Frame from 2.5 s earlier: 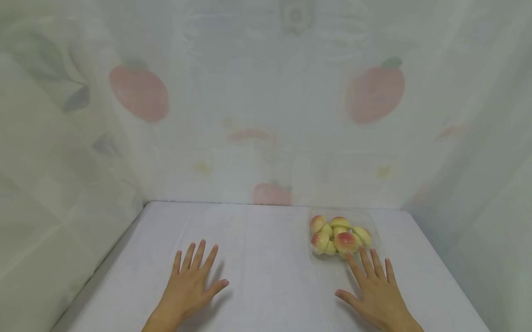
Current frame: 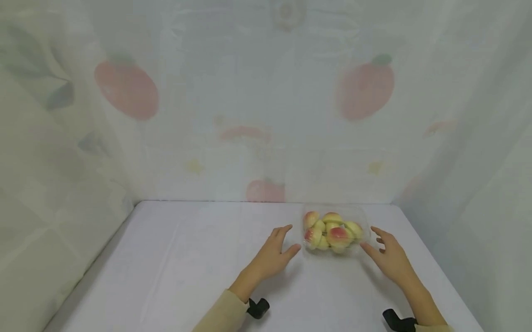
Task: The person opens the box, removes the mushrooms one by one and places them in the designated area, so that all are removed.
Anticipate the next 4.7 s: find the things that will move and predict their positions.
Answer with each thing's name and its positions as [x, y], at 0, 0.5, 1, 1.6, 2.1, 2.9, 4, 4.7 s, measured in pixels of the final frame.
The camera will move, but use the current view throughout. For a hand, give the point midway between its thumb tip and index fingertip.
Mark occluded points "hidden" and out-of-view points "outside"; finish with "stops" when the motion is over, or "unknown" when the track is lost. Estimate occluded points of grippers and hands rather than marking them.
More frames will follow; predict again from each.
clear plastic clamshell box: [335, 231] [335, 231] [333, 230] [331, 231] [321, 233] [306, 236] [288, 243] [280, 246]
red-capped yellow mushroom: [338, 238] [338, 238] [338, 238] [335, 239] [325, 241] [310, 245] [290, 252] [281, 256]
left hand: [290, 236] [299, 228] [303, 227] [300, 229] [289, 232] [273, 238] [252, 246] [244, 249]
right hand: [363, 237] [363, 236] [360, 236] [356, 237] [346, 240] [329, 242] [309, 248] [301, 251]

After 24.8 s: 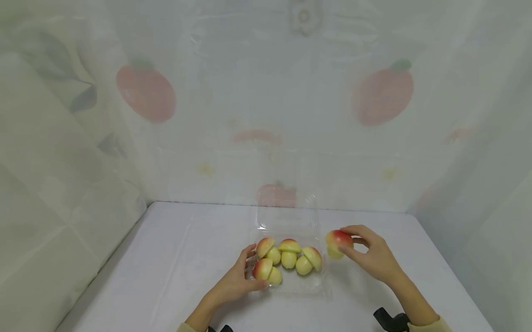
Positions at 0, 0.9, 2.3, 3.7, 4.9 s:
right hand: [336, 241] [341, 239] [338, 239] [337, 238] [322, 244]

